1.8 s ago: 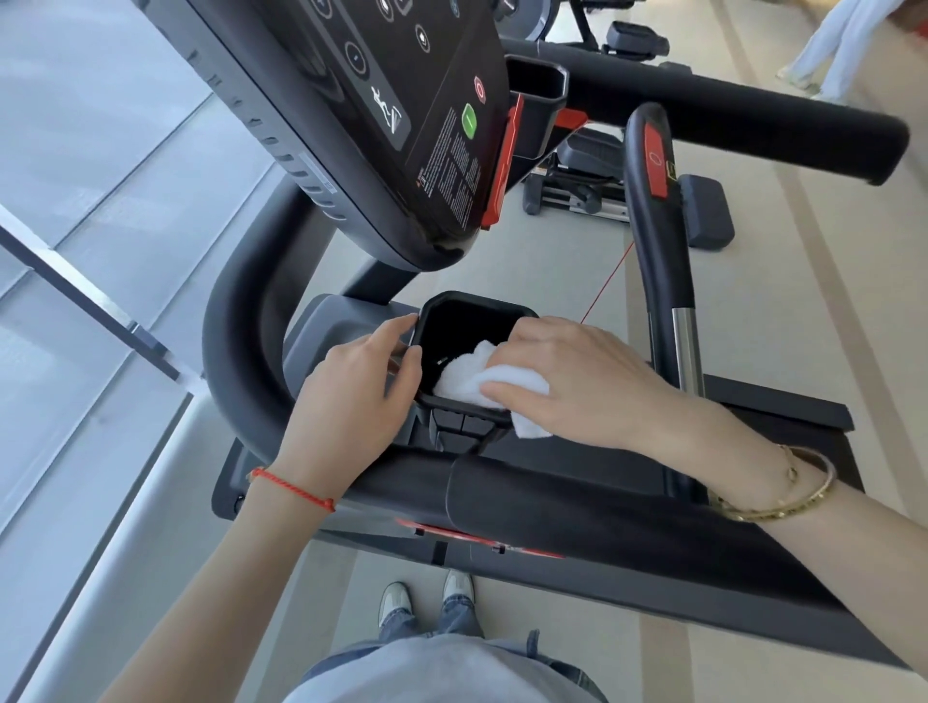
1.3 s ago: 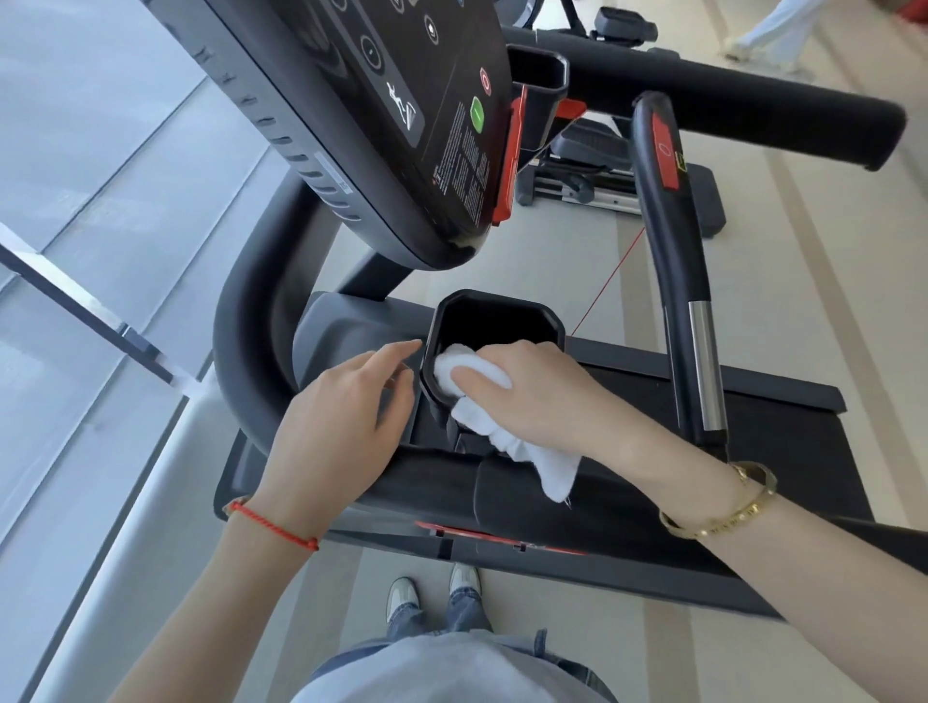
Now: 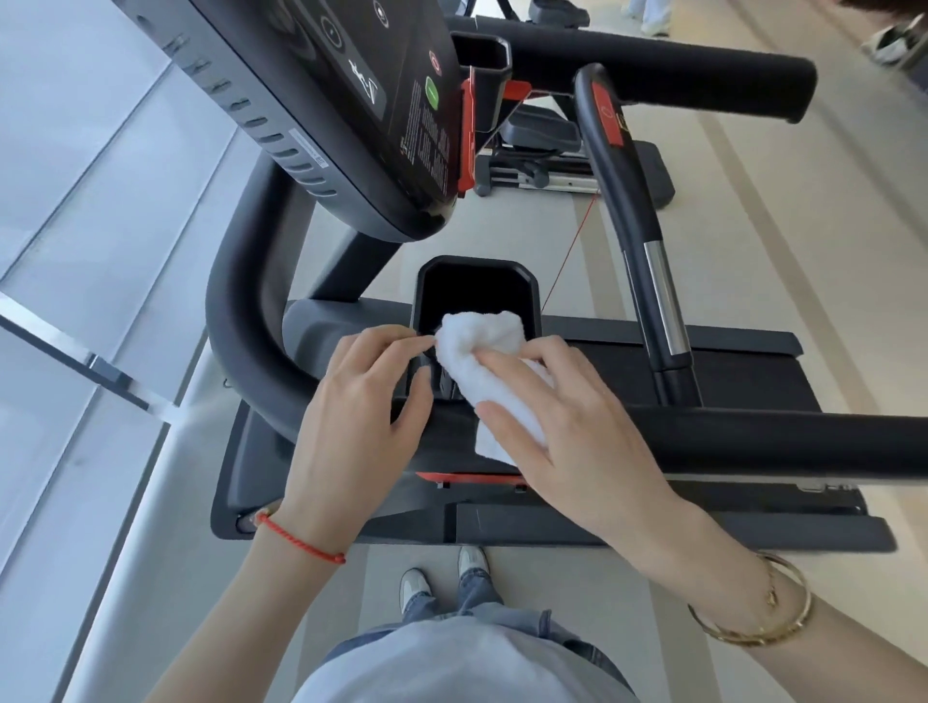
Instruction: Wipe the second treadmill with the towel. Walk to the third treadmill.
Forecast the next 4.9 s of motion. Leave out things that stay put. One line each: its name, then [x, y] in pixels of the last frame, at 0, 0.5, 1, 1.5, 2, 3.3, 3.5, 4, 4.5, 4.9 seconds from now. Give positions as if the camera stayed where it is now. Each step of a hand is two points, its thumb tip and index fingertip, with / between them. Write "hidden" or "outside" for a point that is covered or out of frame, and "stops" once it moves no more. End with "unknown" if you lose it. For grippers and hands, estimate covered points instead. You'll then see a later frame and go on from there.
white towel: [490, 370] [589, 381] [683, 391] [869, 403] outside outside outside outside hidden hidden
left hand: [419, 369]/[425, 338] [478, 402]/[485, 370] [611, 405]/[612, 392] [801, 416]/[790, 403] outside/[916, 417] outside outside outside unknown
right hand: [488, 395]/[485, 352] [595, 399]/[601, 376] [701, 408]/[698, 393] [883, 419]/[877, 401] outside outside outside unknown

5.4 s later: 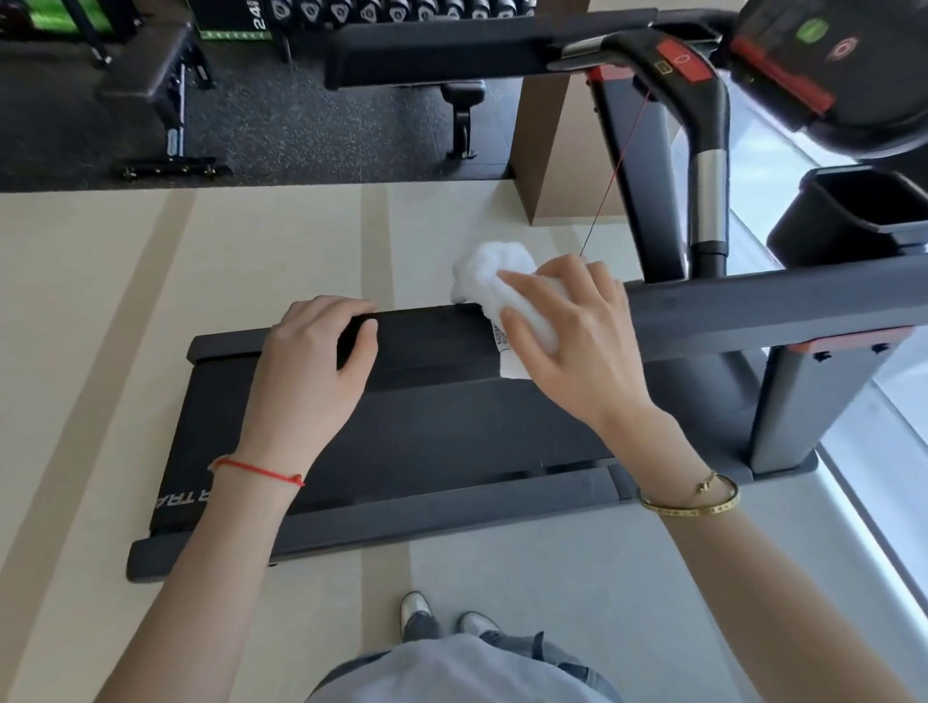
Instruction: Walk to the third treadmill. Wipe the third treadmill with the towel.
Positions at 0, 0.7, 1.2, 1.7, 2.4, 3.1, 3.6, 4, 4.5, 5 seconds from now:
white towel: [500, 297] [454, 305] [482, 304] [398, 315] [381, 314] [538, 301] [617, 297] [586, 298] [419, 317] [396, 318]
left hand: [362, 324]/[371, 311] [365, 321]/[375, 316] [366, 319]/[375, 315] [326, 321]/[340, 324] [322, 321]/[340, 325] [445, 285]/[453, 285] [507, 273]/[508, 269] [469, 284]/[467, 275] [346, 308]/[353, 315] [346, 306]/[353, 322]
right hand: [516, 304]/[509, 279] [460, 288]/[472, 304] [494, 275]/[507, 299] [400, 278]/[430, 308] [387, 298]/[409, 308] [554, 273]/[561, 290] [623, 267]/[625, 284] [596, 282]/[589, 285] [402, 289]/[411, 297] [372, 289]/[407, 315]

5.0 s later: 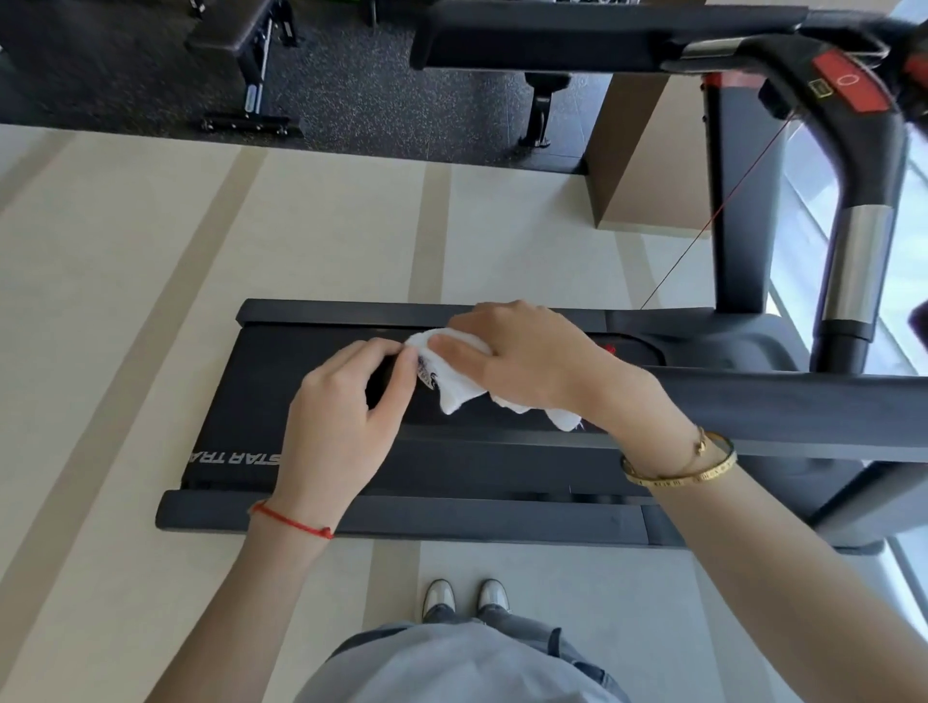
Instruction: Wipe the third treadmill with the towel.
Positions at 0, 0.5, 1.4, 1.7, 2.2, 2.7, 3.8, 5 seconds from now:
white towel: [458, 368] [495, 369] [819, 380] outside outside outside outside outside
left hand: [405, 350]/[409, 362] [407, 351]/[419, 357] [705, 372]/[697, 382] [864, 384]/[846, 389] outside outside outside outside
right hand: [437, 333]/[470, 365] [502, 377]/[512, 346] [848, 379]/[848, 367] outside outside outside outside outside

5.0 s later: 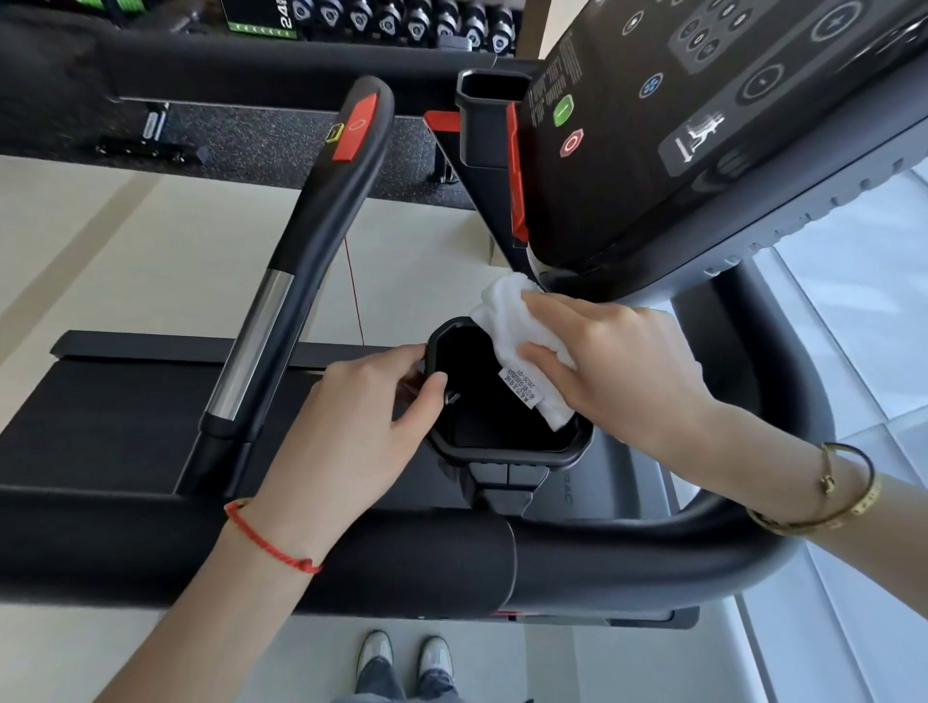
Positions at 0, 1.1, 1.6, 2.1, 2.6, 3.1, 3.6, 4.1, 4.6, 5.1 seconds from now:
white towel: [525, 344] [488, 338] [470, 341] [516, 331] [570, 366] [573, 386] [547, 329] [452, 319] [450, 324] [558, 350]
right hand: [534, 349]/[546, 324] [476, 332]/[464, 280] [459, 329]/[480, 301] [522, 366]/[557, 350] [541, 356]/[584, 365] [556, 380]/[596, 395] [552, 355]/[570, 329] [453, 326]/[448, 292] [455, 328]/[475, 309] [549, 359]/[593, 355]

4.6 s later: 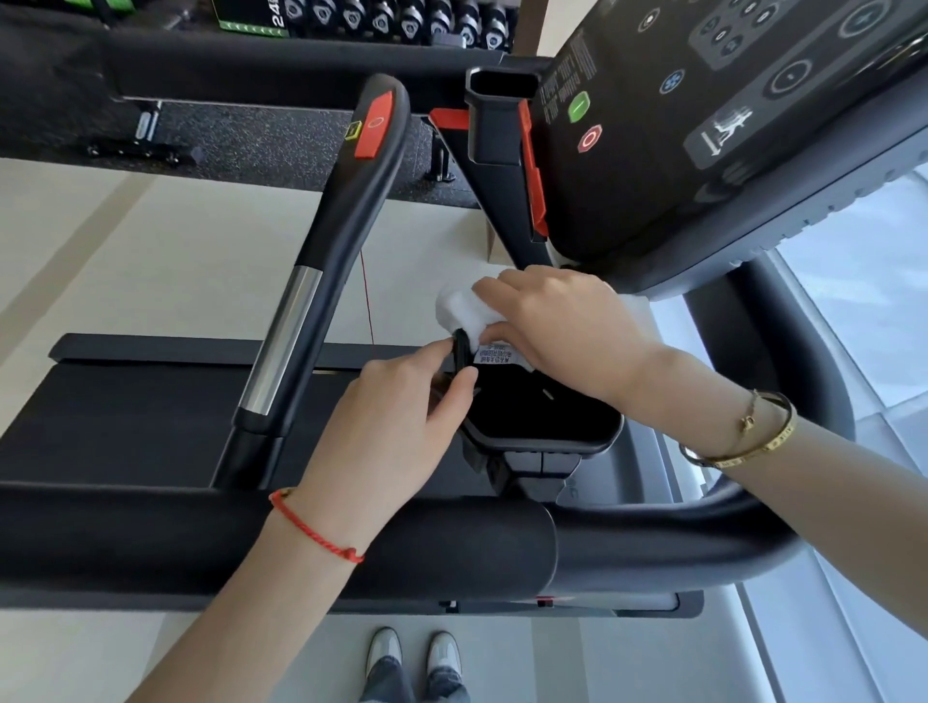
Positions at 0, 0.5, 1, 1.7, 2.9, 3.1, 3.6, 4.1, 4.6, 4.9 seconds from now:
white towel: [474, 317] [582, 341] [597, 381] [534, 374] [504, 393] [497, 404] [507, 404] [514, 417] [497, 416] [516, 416]
left hand: [475, 364]/[472, 344] [476, 365]/[470, 344] [475, 362]/[466, 334] [469, 377]/[460, 342] [470, 357]/[457, 310] [471, 357]/[463, 315] [473, 362]/[473, 320] [472, 360]/[468, 316] stops
right hand: [479, 321]/[498, 303] [574, 350]/[617, 345] [570, 365]/[620, 390] [540, 388]/[513, 374] [493, 387]/[486, 387] [483, 402]/[493, 407] [522, 407]/[531, 421] [516, 424]/[549, 407] [501, 414]/[502, 405] [503, 413]/[536, 416]

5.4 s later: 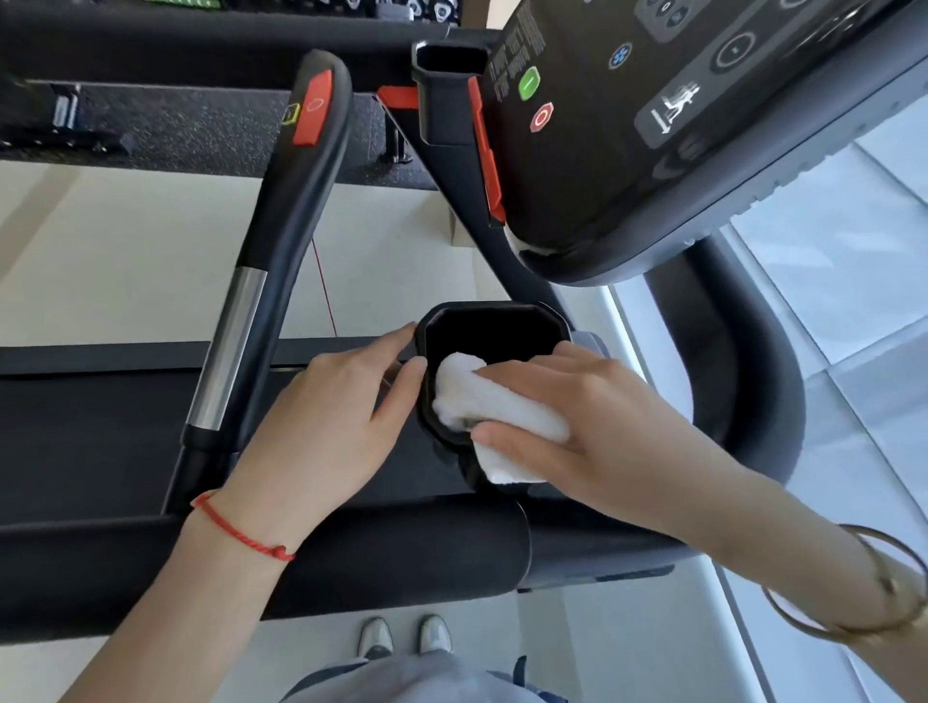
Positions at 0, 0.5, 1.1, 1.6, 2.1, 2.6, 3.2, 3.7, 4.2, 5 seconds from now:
white towel: [493, 410] [497, 420] [442, 384] [481, 383] [512, 364] [514, 349] [513, 353] [473, 405] [517, 424] [483, 516]
left hand: [425, 362]/[425, 316] [408, 396]/[423, 336] [384, 402]/[399, 356] [396, 398]/[404, 349] [438, 376]/[418, 323] [437, 379]/[428, 345] [439, 380]/[437, 359] [411, 421]/[420, 376] [392, 458]/[402, 407] [238, 546]/[256, 522]
right hand: [480, 423]/[465, 388] [498, 449]/[475, 391] [434, 390]/[408, 364] [484, 401]/[452, 353] [515, 381]/[506, 329] [531, 361]/[529, 331] [525, 359]/[526, 336] [461, 397]/[503, 409] [545, 445]/[538, 399] [462, 523]/[463, 485]

